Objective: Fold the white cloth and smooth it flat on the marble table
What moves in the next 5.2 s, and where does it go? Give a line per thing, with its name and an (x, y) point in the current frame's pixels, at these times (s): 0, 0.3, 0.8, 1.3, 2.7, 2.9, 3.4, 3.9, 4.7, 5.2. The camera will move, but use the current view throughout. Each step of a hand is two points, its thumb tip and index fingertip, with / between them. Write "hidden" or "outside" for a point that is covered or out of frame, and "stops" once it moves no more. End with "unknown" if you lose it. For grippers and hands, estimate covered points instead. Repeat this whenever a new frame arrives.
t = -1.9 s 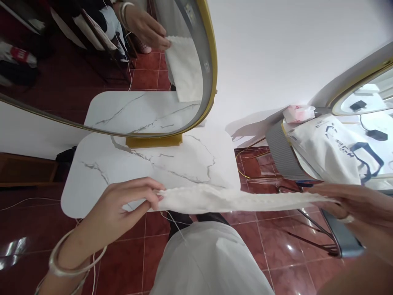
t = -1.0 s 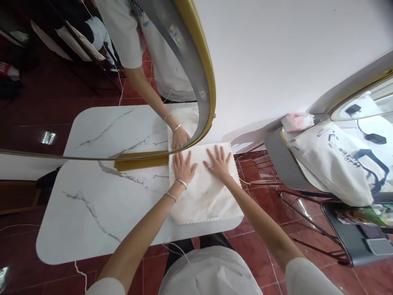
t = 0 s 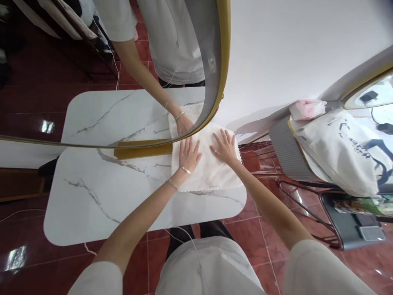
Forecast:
white cloth: (206, 160) (205, 184) (209, 154) (205, 183) (161, 183) (156, 185) (127, 187) (151, 182) (106, 184) (100, 171)
left hand: (201, 155)/(199, 142) (199, 207)/(198, 189) (201, 168)/(202, 156) (193, 201)/(195, 188) (152, 172)/(155, 158) (149, 173)/(149, 159) (119, 176)/(118, 162) (145, 172)/(146, 158) (98, 173)/(102, 160) (89, 171)/(83, 159)
right hand: (211, 147)/(214, 134) (216, 189)/(220, 173) (220, 155)/(222, 144) (213, 198)/(215, 183) (166, 190)/(170, 175) (160, 192)/(164, 177) (130, 198)/(132, 180) (155, 190)/(158, 175) (110, 174)/(114, 157) (99, 162)/(107, 146)

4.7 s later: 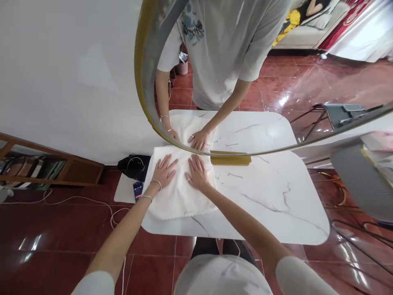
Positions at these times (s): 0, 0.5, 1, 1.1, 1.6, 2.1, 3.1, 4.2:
white cloth: (180, 182) (175, 170) (180, 191) (192, 190) (236, 200) (221, 204) (355, 203) (305, 113)
left hand: (175, 171)/(177, 161) (169, 168)/(165, 158) (173, 193)/(166, 179) (186, 191)/(180, 177) (228, 197)/(223, 183) (210, 201)/(205, 188) outside outside
right hand: (186, 174)/(189, 160) (177, 162)/(183, 149) (185, 190)/(182, 176) (196, 191)/(193, 177) (238, 201)/(236, 187) (225, 204)/(224, 187) (306, 202)/(346, 189) (381, 93)/(353, 89)

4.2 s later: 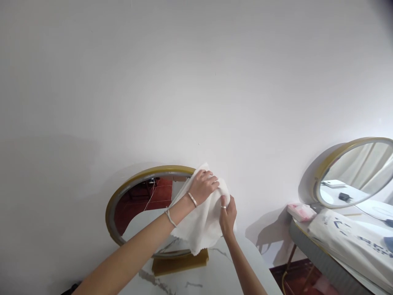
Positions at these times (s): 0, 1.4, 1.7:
white cloth: (200, 211) (175, 204) (151, 211)
left hand: (216, 182)/(215, 185) (178, 173)/(184, 167) (124, 199)/(117, 189)
right hand: (225, 198)/(224, 194) (191, 182)/(197, 170) (138, 196)/(127, 186)

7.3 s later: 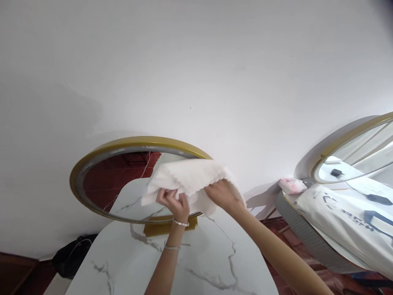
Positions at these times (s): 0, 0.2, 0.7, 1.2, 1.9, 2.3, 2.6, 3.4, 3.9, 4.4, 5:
white cloth: (193, 183) (210, 187) (200, 228) (194, 262) outside outside outside outside outside (255, 276) (257, 250)
left hand: (177, 198)/(175, 195) (195, 192)/(197, 189) (185, 237)/(188, 234) (171, 273)/(174, 272) outside outside outside outside outside (204, 260)/(199, 267) (200, 278)/(198, 274)
right hand: (200, 190)/(195, 192) (222, 189)/(215, 177) (217, 228)/(222, 217) (224, 255)/(214, 240) outside outside outside outside (268, 257)/(268, 256) (287, 238)/(289, 239) (327, 259)/(337, 260)

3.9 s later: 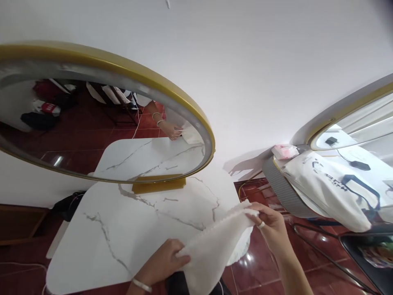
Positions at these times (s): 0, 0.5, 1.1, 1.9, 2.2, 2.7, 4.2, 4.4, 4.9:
white cloth: (216, 246) (231, 229) (237, 212) (209, 221) (206, 218) (204, 202) (210, 192) (210, 216) (208, 210)
left hand: (188, 257)/(182, 263) (184, 217)/(179, 222) (174, 236)/(174, 231) (183, 198)/(184, 191) (198, 192)/(189, 181) (198, 180)/(191, 173) (205, 200)/(201, 187) (203, 233)/(199, 216) (200, 230)/(197, 214)
right hand: (247, 214)/(246, 213) (269, 199)/(269, 199) (307, 219)/(316, 220) (227, 183)/(226, 177) (209, 193)/(210, 182) (205, 182)/(208, 171) (218, 194)/(220, 181) (216, 233)/(222, 211) (214, 228)/(218, 208)

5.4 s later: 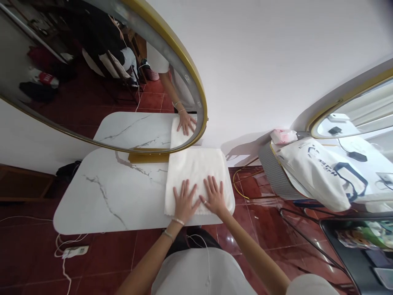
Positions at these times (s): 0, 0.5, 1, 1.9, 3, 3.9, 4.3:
white cloth: (198, 180) (194, 189) (194, 190) (160, 189) (155, 189) (113, 194) (122, 178)
left hand: (199, 199)/(197, 186) (172, 162)/(172, 163) (196, 169)/(191, 159) (173, 172)/(174, 161) (173, 177)/(178, 167) (118, 175)/(119, 164) (122, 158)/(122, 149)

